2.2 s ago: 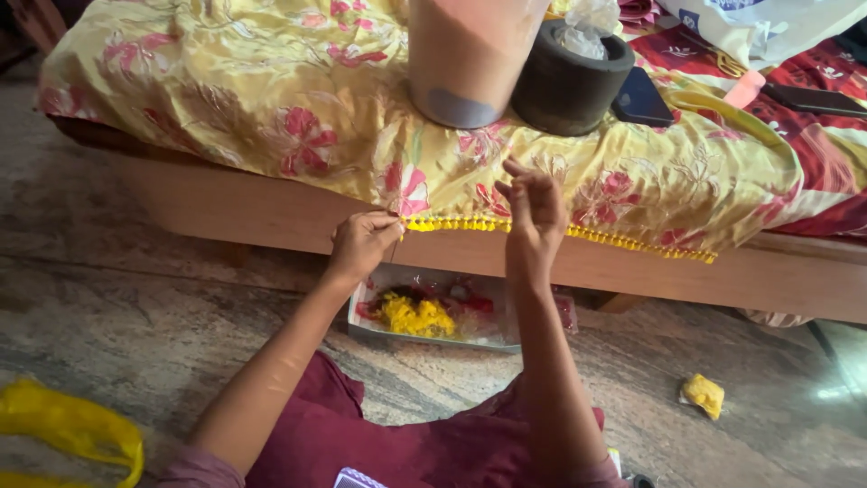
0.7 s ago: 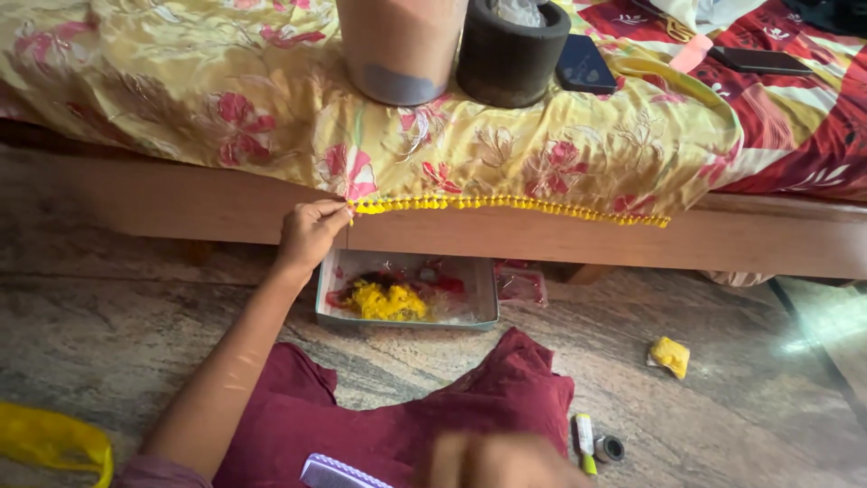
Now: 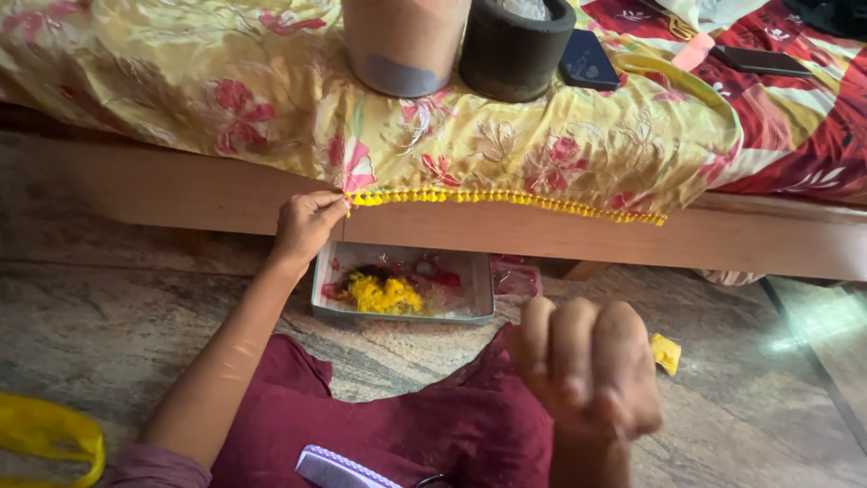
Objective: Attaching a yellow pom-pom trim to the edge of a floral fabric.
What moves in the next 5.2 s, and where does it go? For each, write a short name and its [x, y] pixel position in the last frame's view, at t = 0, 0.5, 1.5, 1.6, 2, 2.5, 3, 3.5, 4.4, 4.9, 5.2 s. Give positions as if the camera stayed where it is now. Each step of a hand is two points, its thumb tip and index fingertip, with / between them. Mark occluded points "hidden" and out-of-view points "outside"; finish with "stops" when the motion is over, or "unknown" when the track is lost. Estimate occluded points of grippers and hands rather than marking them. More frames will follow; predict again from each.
left hand: [346, 202]/[348, 198] [348, 200]/[348, 197] [349, 198]/[349, 196] [350, 199]/[351, 199] [357, 203]/[356, 200] [360, 205]/[366, 206] [363, 204]/[371, 205] [362, 208]/[358, 206] stops

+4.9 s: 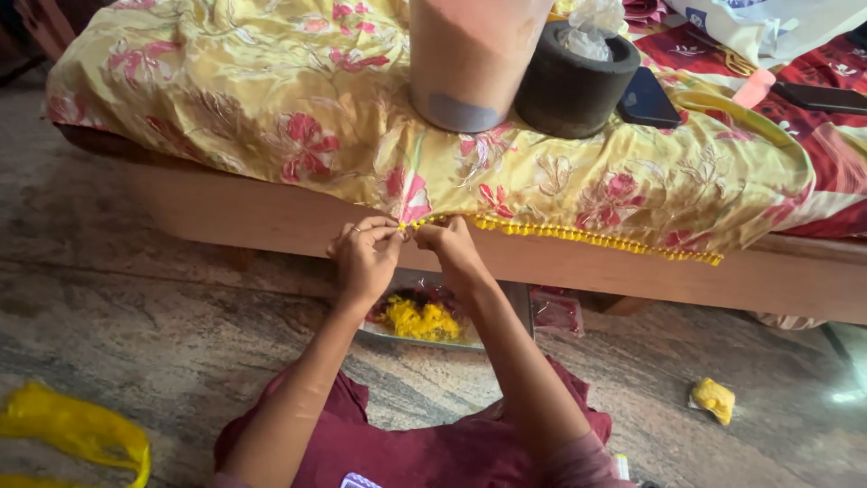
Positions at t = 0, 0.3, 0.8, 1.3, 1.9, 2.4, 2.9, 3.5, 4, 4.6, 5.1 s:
right hand: [418, 232]/[419, 231] [413, 265]/[419, 261] [403, 241]/[402, 233] [427, 226]/[412, 222] [409, 225]/[404, 217] [430, 241]/[424, 232] [381, 192]/[383, 196] [414, 227]/[410, 222] [414, 241]/[410, 232] [420, 240]/[415, 222] [422, 229]/[419, 231]

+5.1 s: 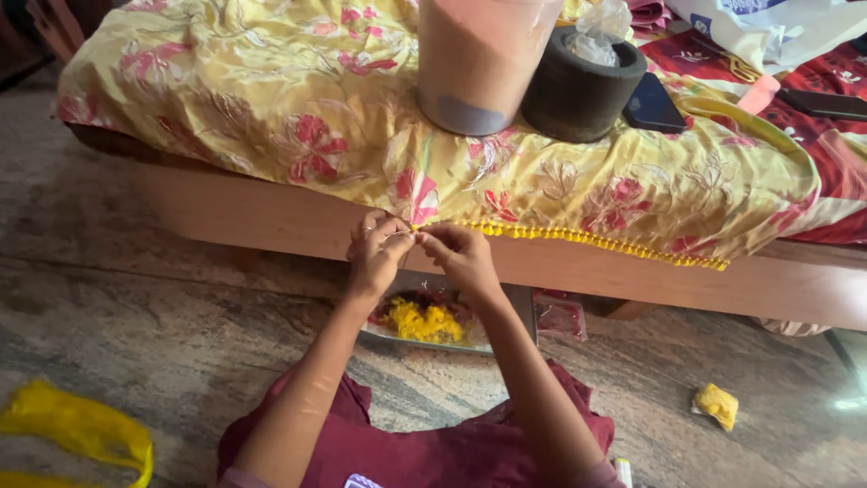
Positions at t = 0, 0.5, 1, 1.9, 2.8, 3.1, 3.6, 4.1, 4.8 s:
left hand: [413, 238]/[407, 238] [416, 240]/[410, 237] [421, 243]/[415, 240] [414, 228]/[413, 222] [418, 229]/[415, 221] [418, 228]/[412, 222] [411, 224]/[411, 221] [418, 230]/[415, 224] [403, 225]/[408, 231]

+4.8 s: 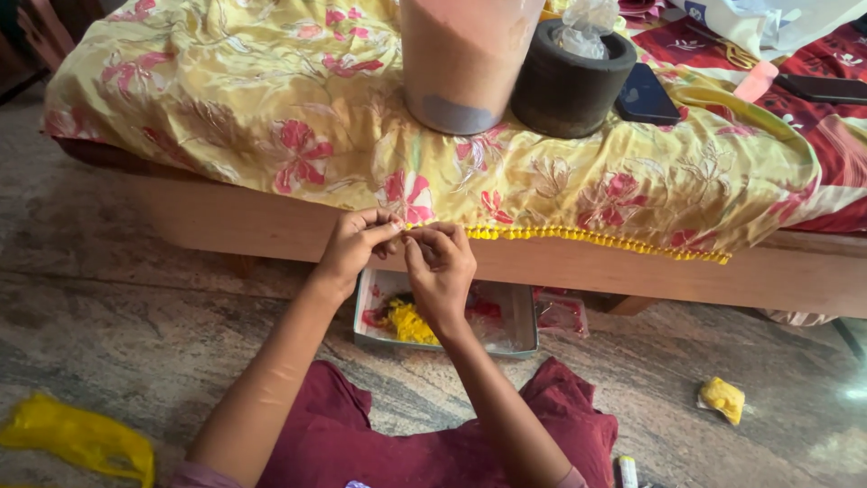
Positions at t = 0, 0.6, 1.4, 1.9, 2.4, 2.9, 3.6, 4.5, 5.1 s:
left hand: [394, 225]/[399, 230] [397, 228]/[403, 231] [401, 222]/[401, 222] [397, 223]/[392, 222] [405, 233]/[406, 223] [397, 219]/[397, 214] [403, 217]/[404, 212] [395, 203]/[413, 217] [384, 214]/[382, 231]
right hand: [410, 240]/[411, 234] [406, 241]/[412, 235] [417, 236]/[422, 236] [418, 240]/[422, 239] [420, 232]/[423, 231] [411, 221]/[420, 207] [425, 223]/[424, 219] [438, 218]/[439, 218] [418, 237]/[425, 230]

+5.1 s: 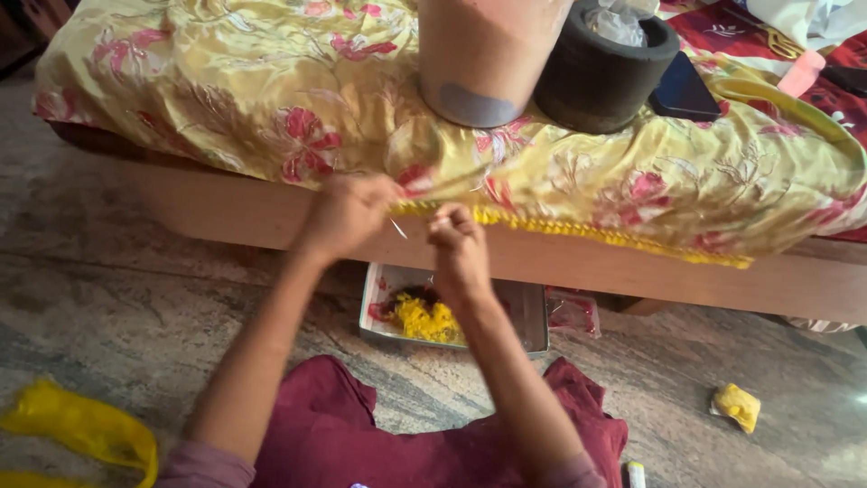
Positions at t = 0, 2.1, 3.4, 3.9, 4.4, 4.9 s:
yellow pom-pom trim: [583, 230] [565, 216] [569, 222] stops
large black scissors: hidden [483, 439] [458, 309] [462, 307] [468, 308] [526, 321]
purple comb: hidden [487, 429] [461, 413] stops
left hand: [394, 202]/[391, 220] [384, 209]/[389, 217] [387, 225]/[390, 228] [386, 224]/[386, 229] [389, 221]/[389, 228] [422, 252]/[411, 221]
right hand: [428, 227]/[435, 220] outside [481, 349]/[490, 373] [486, 344]/[494, 367] [481, 349]/[489, 365] [520, 368]/[544, 374]

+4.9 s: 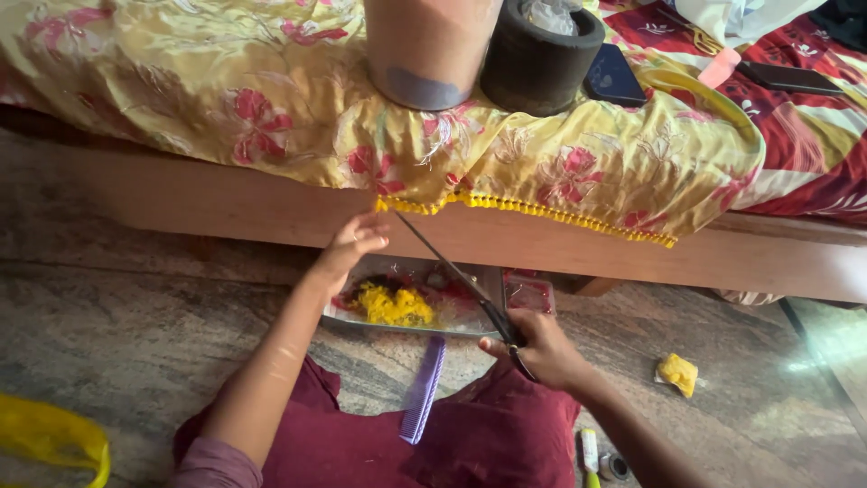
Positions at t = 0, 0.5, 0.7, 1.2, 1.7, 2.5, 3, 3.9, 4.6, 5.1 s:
large black scissors: [485, 301] [481, 251] [479, 239] [478, 237] [474, 236] [475, 235] [473, 235] [478, 235] [473, 233] [466, 224]
left hand: [384, 241]/[372, 213] [368, 241]/[373, 241] [370, 238]/[377, 240] [369, 235]/[376, 238] [366, 231]/[375, 234] [362, 230]/[373, 233] [362, 231]/[373, 235] [350, 232]/[362, 233] stops
right hand: [481, 345]/[504, 350] [515, 285]/[528, 263] [517, 276]/[529, 250] [523, 271]/[531, 250] [524, 272]/[531, 250] [515, 275]/[528, 241] [513, 272]/[525, 250] [511, 274]/[526, 244] [508, 273]/[523, 245] [520, 263]/[514, 232]

